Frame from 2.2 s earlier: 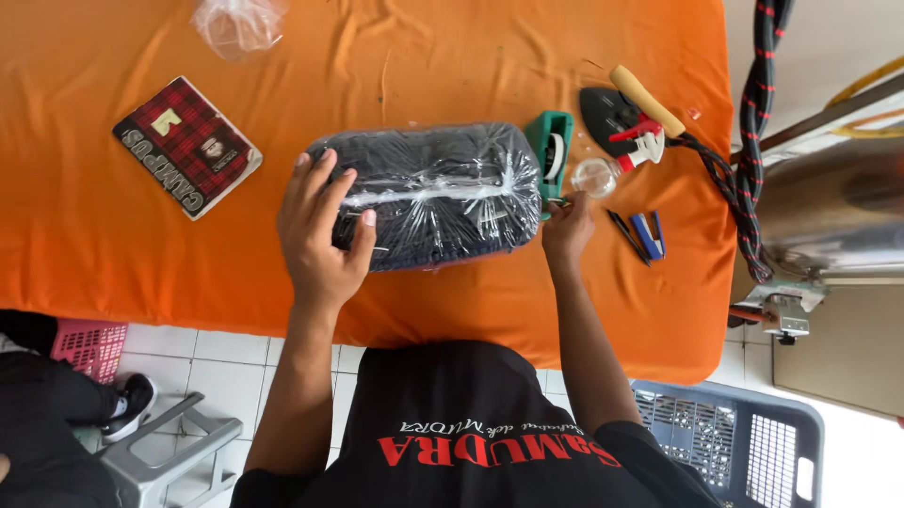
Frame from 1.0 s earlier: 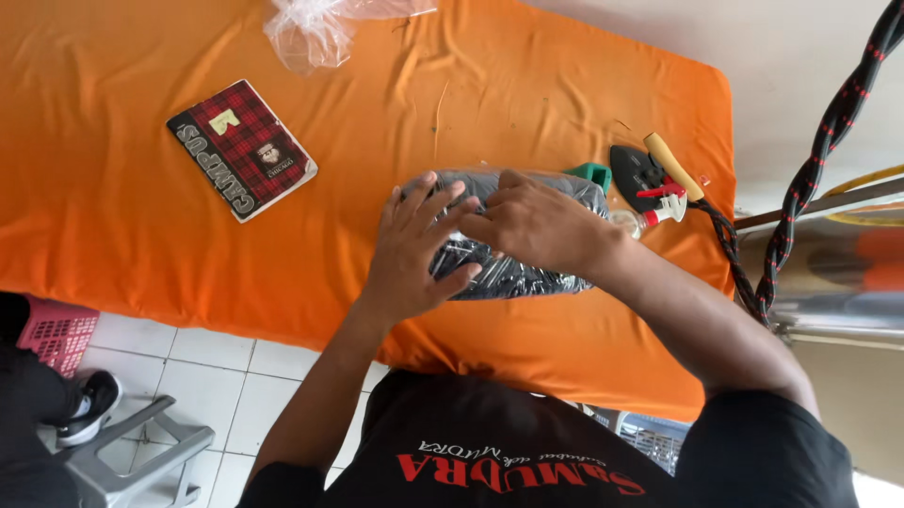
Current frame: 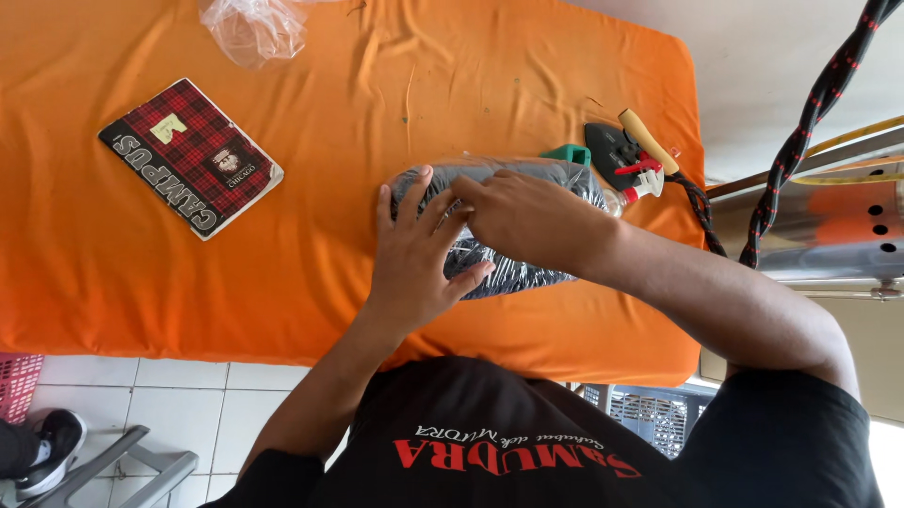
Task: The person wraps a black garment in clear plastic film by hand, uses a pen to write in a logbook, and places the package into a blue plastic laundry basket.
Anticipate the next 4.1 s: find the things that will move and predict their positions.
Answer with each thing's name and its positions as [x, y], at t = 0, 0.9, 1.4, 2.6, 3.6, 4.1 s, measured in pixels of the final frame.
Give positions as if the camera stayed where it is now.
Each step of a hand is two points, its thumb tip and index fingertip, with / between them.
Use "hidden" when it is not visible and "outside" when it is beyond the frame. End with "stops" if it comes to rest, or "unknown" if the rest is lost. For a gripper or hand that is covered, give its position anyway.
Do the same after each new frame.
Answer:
plastic-wrapped bundle of dark clothes: [494, 229] [498, 232] [505, 230] [530, 236] [538, 242] [532, 247]
left hand: [492, 270]/[471, 219] [498, 252]/[470, 223] [502, 268]/[486, 198] [468, 250]/[452, 205] [448, 255]/[449, 208] [446, 252]/[450, 210]
right hand: [492, 232]/[495, 238] [486, 208]/[474, 186] [501, 139]/[508, 131] [581, 233]/[593, 219] [555, 266]/[562, 258] [544, 263]/[547, 270]

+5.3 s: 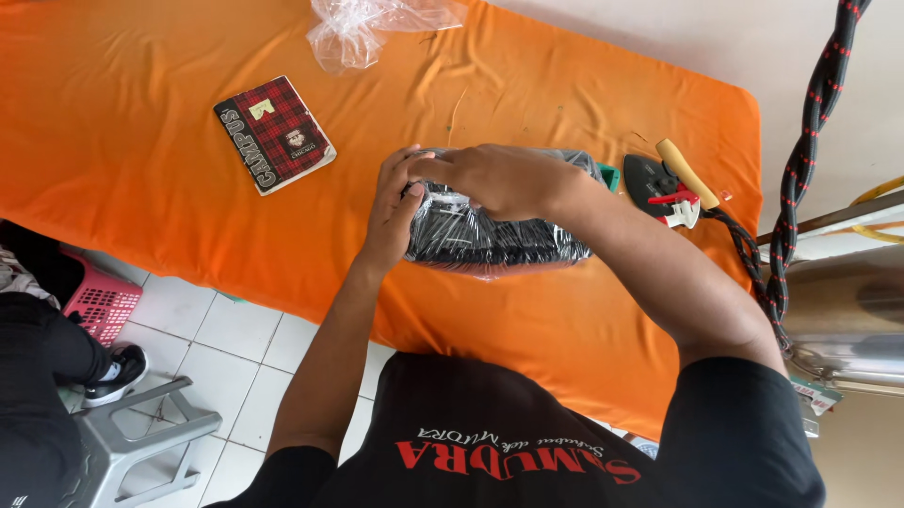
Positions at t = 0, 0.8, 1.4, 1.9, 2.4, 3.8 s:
left hand: [420, 192]/[431, 162] [418, 192]/[430, 161] [413, 188]/[430, 162] [442, 213]/[432, 160] [457, 220]/[445, 188] [452, 228]/[438, 199]
right hand: [473, 204]/[415, 185] [454, 201]/[467, 211] [438, 205]/[450, 206] [444, 182]/[459, 203] [447, 178]/[447, 183] [447, 208]/[436, 196]

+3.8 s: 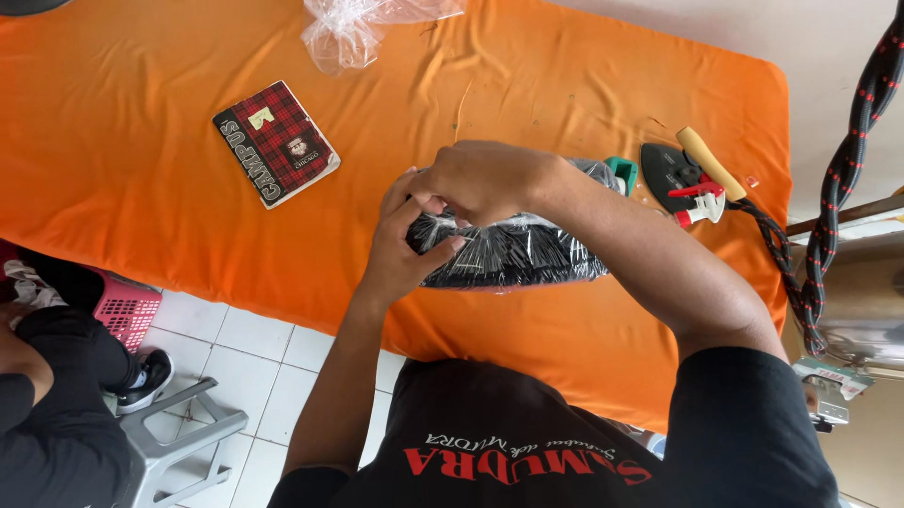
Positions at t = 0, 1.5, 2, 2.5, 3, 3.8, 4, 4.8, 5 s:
plastic-wrapped bundle of dark clothes: [511, 229] [508, 224] [527, 233] [520, 242] [491, 259] [490, 241] [491, 261] [439, 222] [445, 235]
left hand: [463, 250]/[447, 220] [460, 236]/[460, 203] [515, 275]/[497, 204] [442, 254]/[413, 194] [381, 234]/[411, 223] [323, 198]/[360, 192] [312, 196]/[350, 190] [345, 191]/[372, 153] [330, 187]/[373, 181]
right hand: [457, 229]/[445, 218] [519, 221]/[509, 192] [579, 258]/[597, 190] [669, 255]/[671, 204] [607, 261]/[600, 232] [488, 307]/[527, 237] [456, 315]/[509, 260] [480, 275]/[511, 207] [560, 248]/[590, 219]

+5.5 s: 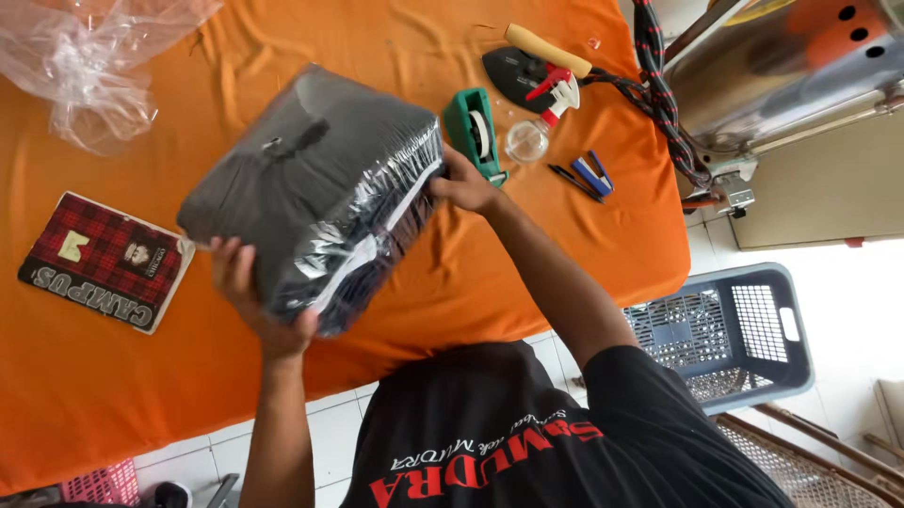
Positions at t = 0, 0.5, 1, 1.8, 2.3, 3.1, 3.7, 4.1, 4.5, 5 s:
plastic-wrapped bundle of dark clothes: [319, 195] [337, 191] [334, 191] [329, 196] [330, 202] [321, 197] stops
black pen: [573, 182] [568, 183] [545, 209] [421, 297] [390, 317] [362, 302] [434, 252] [426, 239] [445, 243] [448, 237]
left hand: [328, 328]/[246, 251] [363, 307]/[305, 254] [340, 279]/[279, 243] [378, 273]/[346, 218] [372, 265]/[346, 221] [359, 260]/[345, 222] [415, 230]/[391, 163] [409, 227]/[389, 165] [401, 223]/[387, 165] [409, 240]/[385, 166]
right hand: [417, 193]/[404, 149] [567, 210]/[578, 187] [545, 216]/[584, 174] [430, 311]/[423, 305] [397, 333]/[383, 326] [366, 317]/[350, 313] [433, 256]/[420, 252] [419, 238]/[408, 236] [458, 252]/[447, 248] [463, 251]/[451, 243]

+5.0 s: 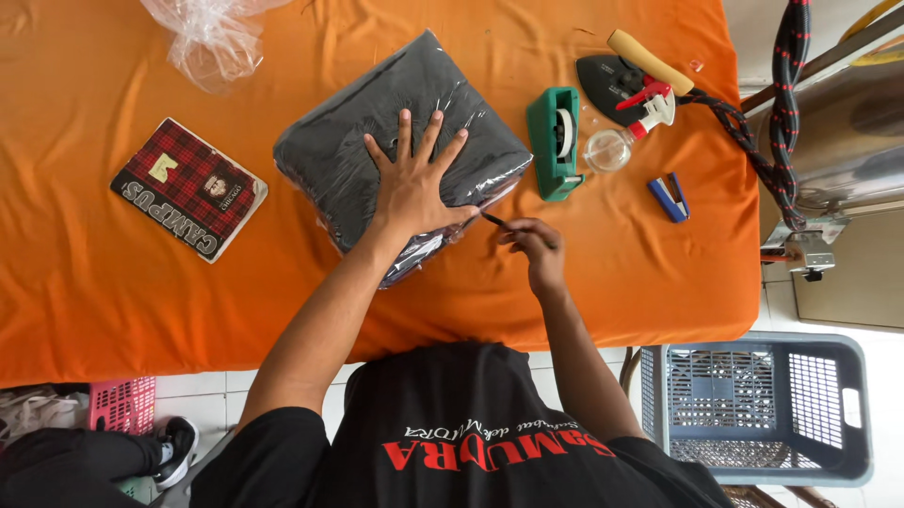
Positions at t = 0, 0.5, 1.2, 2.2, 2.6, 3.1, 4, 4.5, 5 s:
plastic-wrapped bundle of dark clothes: [400, 155] [374, 189] [375, 193] [371, 193] [355, 190] [356, 190] [355, 181] stops
black pen: [508, 227] [532, 236] [478, 282] [447, 285] [463, 287] [478, 256] [473, 217] [490, 225] [439, 285]
left hand: [474, 219]/[465, 141] [370, 280]/[398, 235] [387, 223]/[365, 166] [393, 224]/[371, 166] [364, 211]/[348, 157] [393, 241]/[340, 185] [391, 208]/[341, 148] stops
right hand: [521, 244]/[511, 234] [540, 213]/[531, 235] [478, 291]/[476, 284] [445, 280]/[431, 274] [475, 296]/[464, 280] [486, 272]/[487, 258] [476, 231]/[469, 224] [507, 240]/[497, 234] [452, 294]/[441, 295]

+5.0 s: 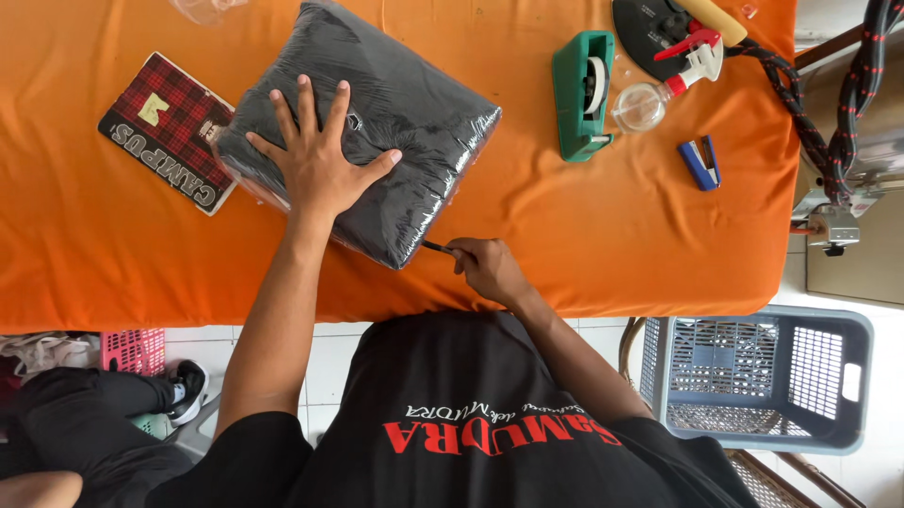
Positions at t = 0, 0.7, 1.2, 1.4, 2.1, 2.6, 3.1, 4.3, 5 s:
plastic-wrapped bundle of dark clothes: [357, 133] [354, 134] [352, 134] [347, 130] [352, 136] [411, 161] [423, 66] outside outside
black pen: [448, 250] [437, 249] [429, 239] [492, 245] [626, 226] stops
red plaid Campus notebook: [172, 133] [172, 133] [172, 133] [172, 133] [172, 133] [172, 133] [172, 133] [488, 190] [476, 199]
left hand: [401, 162]/[345, 90] [401, 161]/[343, 90] [397, 162]/[344, 91] [384, 150]/[338, 81] [299, 182]/[283, 196] [351, 121]/[324, 101] [376, 73]/[356, 61] [472, 232]/[481, 230] [436, 257]/[457, 240]
right hand: [461, 259]/[449, 260] [448, 261]/[440, 259] [440, 257]/[421, 251] [512, 262]/[488, 251] [476, 145]/[485, 111] [493, 241]/[515, 200] [471, 107]/[528, 57] [552, 212]/[540, 196] [501, 269]/[488, 235]

